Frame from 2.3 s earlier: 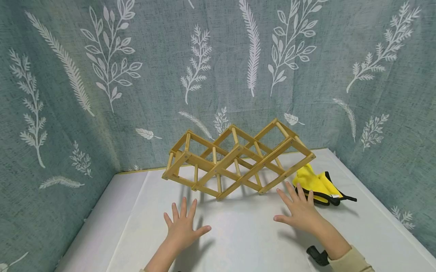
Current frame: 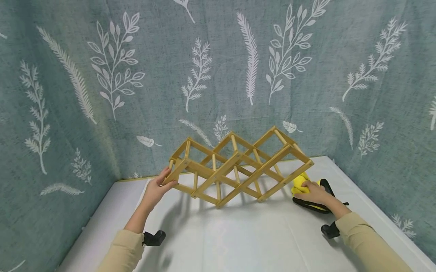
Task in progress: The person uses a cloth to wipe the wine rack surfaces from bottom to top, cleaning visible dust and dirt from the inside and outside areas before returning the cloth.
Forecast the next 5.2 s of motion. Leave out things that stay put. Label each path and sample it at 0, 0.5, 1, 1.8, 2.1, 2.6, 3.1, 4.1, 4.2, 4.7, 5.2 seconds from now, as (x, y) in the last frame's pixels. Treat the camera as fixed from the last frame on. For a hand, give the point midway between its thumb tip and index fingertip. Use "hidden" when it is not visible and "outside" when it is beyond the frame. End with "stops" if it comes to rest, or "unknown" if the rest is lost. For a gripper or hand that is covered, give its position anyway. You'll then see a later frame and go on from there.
yellow cloth with black trim: (308, 193) (302, 199) (281, 214) (286, 197) (308, 176) (283, 203) (271, 208) (322, 169) (325, 166) (277, 203) (258, 202)
right hand: (292, 192) (290, 198) (271, 211) (278, 185) (299, 166) (274, 192) (263, 196) (314, 163) (315, 164) (268, 200) (250, 200)

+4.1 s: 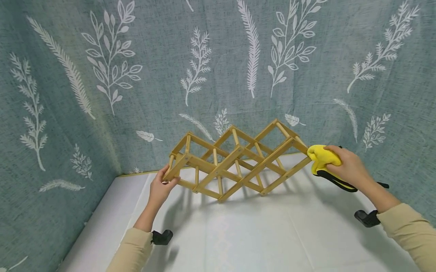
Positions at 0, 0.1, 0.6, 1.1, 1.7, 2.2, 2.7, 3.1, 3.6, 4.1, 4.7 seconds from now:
yellow cloth with black trim: (326, 165) (330, 162) (280, 199) (260, 198) (293, 189) (280, 178) (316, 165) (315, 164) (314, 159) (304, 163) (287, 189)
right hand: (318, 158) (319, 159) (269, 195) (251, 195) (282, 185) (271, 173) (309, 159) (307, 156) (307, 149) (296, 153) (278, 178)

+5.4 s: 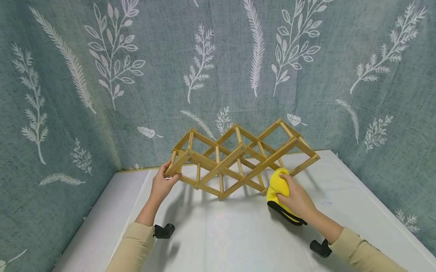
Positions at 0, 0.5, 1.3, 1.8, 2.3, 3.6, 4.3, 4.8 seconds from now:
yellow cloth with black trim: (280, 195) (270, 198) (260, 200) (262, 207) (238, 210) (285, 170) (267, 191) (232, 210)
right hand: (272, 183) (262, 187) (250, 192) (251, 196) (228, 204) (277, 161) (259, 182) (222, 202)

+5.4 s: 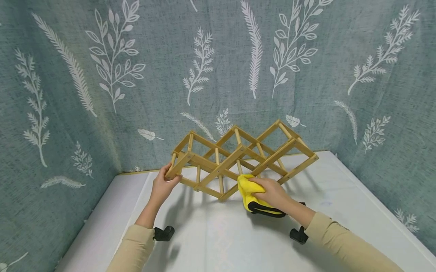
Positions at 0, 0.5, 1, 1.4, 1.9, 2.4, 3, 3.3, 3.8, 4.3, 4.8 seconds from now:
yellow cloth with black trim: (253, 195) (287, 169) (318, 149) (281, 173) (254, 171) (268, 181) (249, 169) (258, 177) (252, 173) (249, 193) (233, 193)
right hand: (244, 186) (280, 160) (309, 140) (274, 164) (246, 161) (259, 170) (243, 159) (251, 166) (245, 163) (240, 182) (225, 181)

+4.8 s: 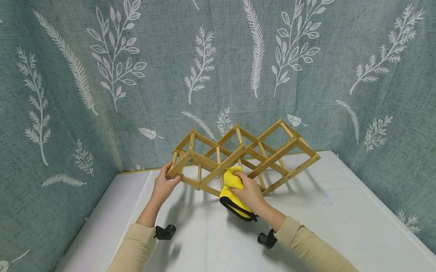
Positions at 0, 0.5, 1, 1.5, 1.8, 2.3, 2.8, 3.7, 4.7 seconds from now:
yellow cloth with black trim: (234, 193) (238, 201) (229, 192) (245, 200) (233, 192) (229, 213) (224, 211) (214, 207) (217, 211)
right hand: (226, 181) (228, 189) (220, 182) (234, 188) (223, 182) (217, 201) (214, 202) (203, 197) (205, 200)

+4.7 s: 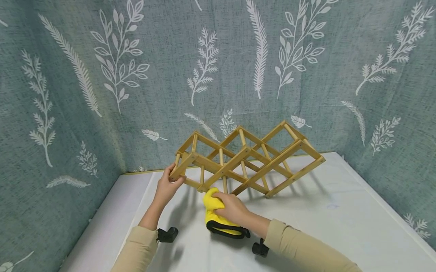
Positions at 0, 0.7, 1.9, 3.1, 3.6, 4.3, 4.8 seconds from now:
yellow cloth with black trim: (219, 213) (219, 212) (221, 198) (215, 208) (224, 190) (258, 164) (218, 207)
right hand: (208, 202) (209, 200) (210, 186) (204, 195) (216, 178) (253, 150) (207, 194)

